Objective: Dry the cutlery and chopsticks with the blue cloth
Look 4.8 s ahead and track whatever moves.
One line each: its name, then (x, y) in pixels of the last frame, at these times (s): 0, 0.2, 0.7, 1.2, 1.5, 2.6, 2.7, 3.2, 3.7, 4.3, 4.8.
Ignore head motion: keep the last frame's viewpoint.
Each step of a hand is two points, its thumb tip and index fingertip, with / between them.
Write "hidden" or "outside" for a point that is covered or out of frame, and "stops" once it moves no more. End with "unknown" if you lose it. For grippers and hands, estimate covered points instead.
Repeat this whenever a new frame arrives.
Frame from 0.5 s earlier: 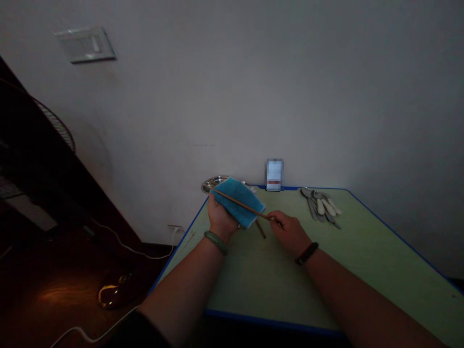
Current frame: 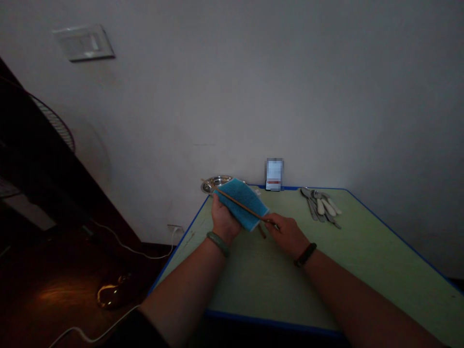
blue cloth: (241, 203) (243, 203) (244, 205) (244, 205) (245, 204) (245, 204) (245, 204) (243, 204) (237, 200) (228, 196) (228, 196)
left hand: (216, 189)/(240, 183) (217, 189)/(242, 183) (219, 190)/(244, 184) (221, 190)/(244, 185) (221, 190)/(244, 185) (221, 190)/(244, 184) (221, 190)/(244, 184) (219, 189)/(243, 183) (211, 188)/(235, 180) (199, 190)/(224, 178) (199, 190)/(224, 176)
right hand: (266, 223)/(260, 221) (266, 225)/(259, 222) (264, 224)/(257, 220) (265, 223)/(256, 217) (265, 225)/(257, 219) (265, 226)/(256, 219) (265, 226)/(256, 219) (264, 227)/(256, 222) (268, 227)/(258, 223) (276, 224)/(266, 220) (282, 215)/(273, 214)

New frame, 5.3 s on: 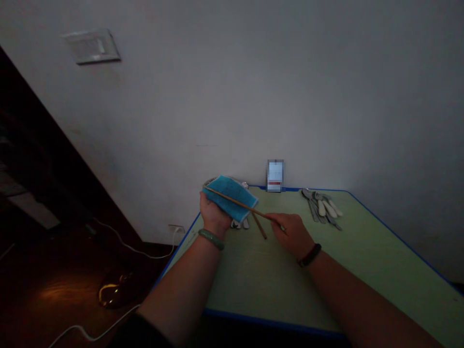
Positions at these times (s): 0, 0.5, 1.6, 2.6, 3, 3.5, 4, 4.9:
blue cloth: (231, 198) (235, 200) (244, 205) (238, 201) (236, 200) (234, 199) (231, 198) (230, 198)
left hand: (203, 189)/(225, 179) (208, 189)/(232, 180) (219, 189)/(244, 184) (212, 188)/(234, 181) (209, 188)/(232, 181) (207, 187)/(229, 180) (203, 189)/(226, 179) (201, 190)/(225, 177)
right hand: (273, 222)/(262, 217) (268, 225)/(258, 219) (264, 227)/(257, 222) (268, 225)/(260, 222) (270, 225)/(259, 218) (266, 224)/(259, 220) (271, 224)/(261, 220) (280, 219)/(271, 218)

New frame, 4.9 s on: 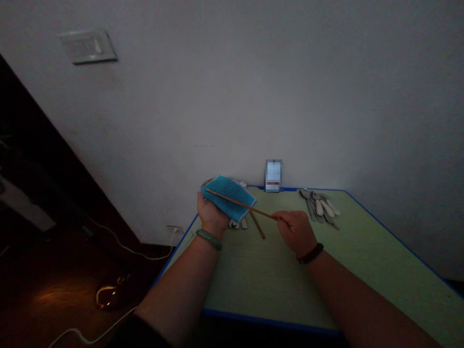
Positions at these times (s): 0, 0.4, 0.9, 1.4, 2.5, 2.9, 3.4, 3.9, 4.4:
blue cloth: (228, 198) (229, 198) (231, 199) (232, 200) (232, 200) (232, 200) (233, 200) (236, 201) (239, 202)
left hand: (200, 191)/(223, 178) (201, 192)/(223, 180) (202, 189)/(226, 179) (205, 187)/(227, 180) (205, 187)/(228, 179) (205, 187)/(227, 180) (205, 186)/(229, 179) (209, 188)/(232, 181) (213, 187)/(238, 181)
right hand: (279, 219)/(269, 218) (276, 218)/(268, 216) (271, 223)/(261, 217) (269, 223)/(259, 217) (268, 223)/(259, 218) stops

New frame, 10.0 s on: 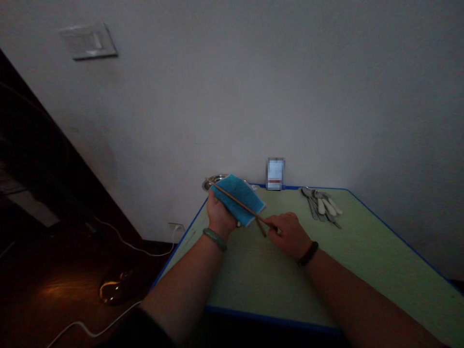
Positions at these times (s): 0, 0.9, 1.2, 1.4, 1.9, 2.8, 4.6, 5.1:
blue cloth: (239, 199) (230, 196) stops
left hand: (213, 185)/(235, 180) (201, 189)/(223, 176) (201, 189)/(222, 175) (202, 189)/(224, 176) (204, 188)/(226, 178) (206, 185)/(231, 176) (205, 187)/(226, 178) (206, 187)/(226, 178)
right hand: (271, 229)/(261, 225) (282, 221)/(270, 220) (286, 218)/(273, 217) (286, 218)/(273, 217) (282, 219)/(271, 218) (278, 218)/(267, 214) (272, 220)/(263, 218) (273, 222)/(261, 218)

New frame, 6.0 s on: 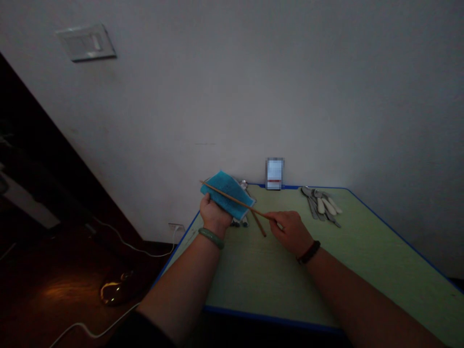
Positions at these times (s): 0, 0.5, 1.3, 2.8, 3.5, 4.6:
blue cloth: (228, 195) (228, 196) (228, 196) (239, 200) (230, 196) (227, 196)
left hand: (210, 191)/(224, 180) (210, 191)/(222, 181) (213, 192)/(223, 181) (224, 193)/(236, 184) (212, 191)/(224, 181) (210, 190)/(222, 178)

